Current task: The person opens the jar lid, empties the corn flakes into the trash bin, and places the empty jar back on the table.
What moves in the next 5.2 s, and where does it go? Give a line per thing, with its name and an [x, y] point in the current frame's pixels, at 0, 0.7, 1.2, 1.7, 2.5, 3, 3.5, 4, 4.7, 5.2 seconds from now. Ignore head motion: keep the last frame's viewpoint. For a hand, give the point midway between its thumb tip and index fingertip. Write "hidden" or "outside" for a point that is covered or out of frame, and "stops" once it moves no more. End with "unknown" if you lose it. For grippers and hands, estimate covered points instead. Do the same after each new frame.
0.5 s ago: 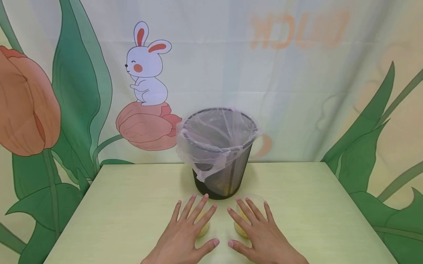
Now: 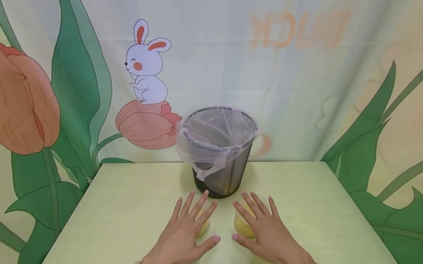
clear plastic jar of corn flakes: [247, 221] [247, 221] [247, 221] [247, 221] [248, 218] [247, 210] [244, 203] [241, 198] [231, 198] [224, 201]
translucent round jar lid: [250, 209] [250, 209] [250, 209] [250, 209] [249, 206] [252, 203] [251, 198] [251, 195] [245, 195] [236, 199]
right hand: [226, 208] [233, 200] [235, 198] [235, 199] [235, 198] [236, 194] [235, 190] [235, 187] [228, 188] [221, 192]

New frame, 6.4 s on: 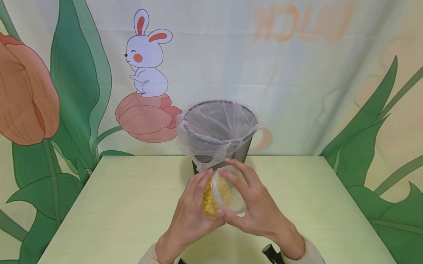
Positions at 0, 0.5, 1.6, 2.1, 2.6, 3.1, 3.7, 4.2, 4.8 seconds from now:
clear plastic jar of corn flakes: [219, 194] [218, 195] [217, 196] [217, 196] [217, 200] [218, 213] [218, 211] [215, 192] [216, 192]
translucent round jar lid: [231, 191] [229, 191] [229, 193] [230, 193] [231, 195] [230, 210] [231, 206] [231, 190] [233, 190]
left hand: [215, 185] [216, 185] [215, 187] [216, 188] [217, 191] [218, 202] [217, 198] [214, 186] [215, 186]
right hand: [214, 183] [213, 179] [213, 182] [214, 184] [213, 188] [211, 208] [213, 205] [218, 180] [217, 178]

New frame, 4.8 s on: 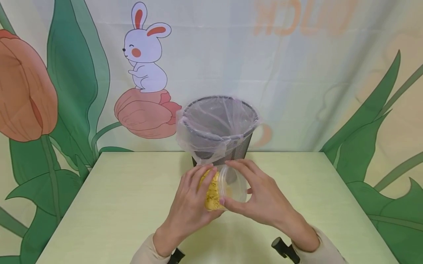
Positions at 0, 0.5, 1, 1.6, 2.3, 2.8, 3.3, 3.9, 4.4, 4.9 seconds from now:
clear plastic jar of corn flakes: [215, 189] [215, 192] [213, 197] [212, 201] [213, 187] [214, 188] [212, 191] [209, 192] [199, 184] [192, 180]
translucent round jar lid: [233, 187] [231, 190] [228, 194] [225, 198] [227, 182] [227, 184] [227, 188] [238, 184] [260, 181] [258, 197]
left hand: [215, 183] [215, 184] [211, 190] [210, 193] [210, 180] [211, 181] [210, 182] [207, 185] [196, 178] [189, 175]
right hand: [217, 175] [216, 184] [214, 195] [213, 202] [213, 170] [211, 174] [211, 181] [219, 178] [239, 174] [239, 187]

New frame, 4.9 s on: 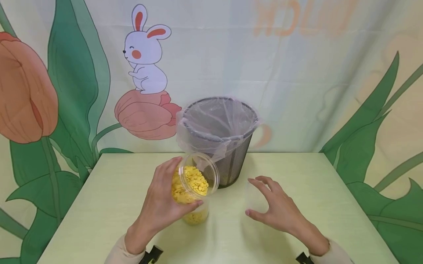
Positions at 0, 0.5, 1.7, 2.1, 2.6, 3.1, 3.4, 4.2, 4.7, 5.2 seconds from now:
clear plastic jar of corn flakes: [192, 181] [192, 180] [191, 181] [189, 180] [187, 178] [184, 170] [182, 165] [181, 153] [181, 148] [182, 145]
translucent round jar lid: [258, 198] [252, 206] [255, 220] stops
left hand: [189, 176] [188, 175] [187, 176] [186, 175] [185, 172] [181, 166] [180, 161] [179, 149] [180, 146] [180, 142]
right hand: [239, 188] [236, 195] [236, 208] [236, 209] [236, 208] [236, 188] [240, 174] [253, 132] [248, 116] [245, 115]

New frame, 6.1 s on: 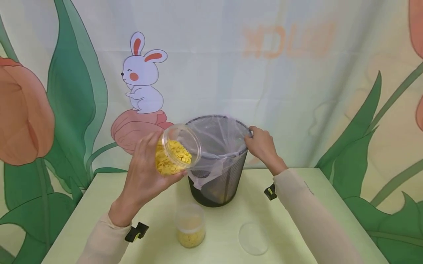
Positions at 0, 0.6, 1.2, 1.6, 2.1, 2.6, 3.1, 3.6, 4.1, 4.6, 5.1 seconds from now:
clear plastic jar of corn flakes: [176, 153] [173, 136] [177, 123] [179, 118] [180, 114] [183, 113] [185, 114] [187, 114] [189, 113] stops
left hand: [174, 151] [172, 135] [176, 124] [178, 120] [179, 116] [183, 116] [186, 116] [190, 116] [191, 116] stops

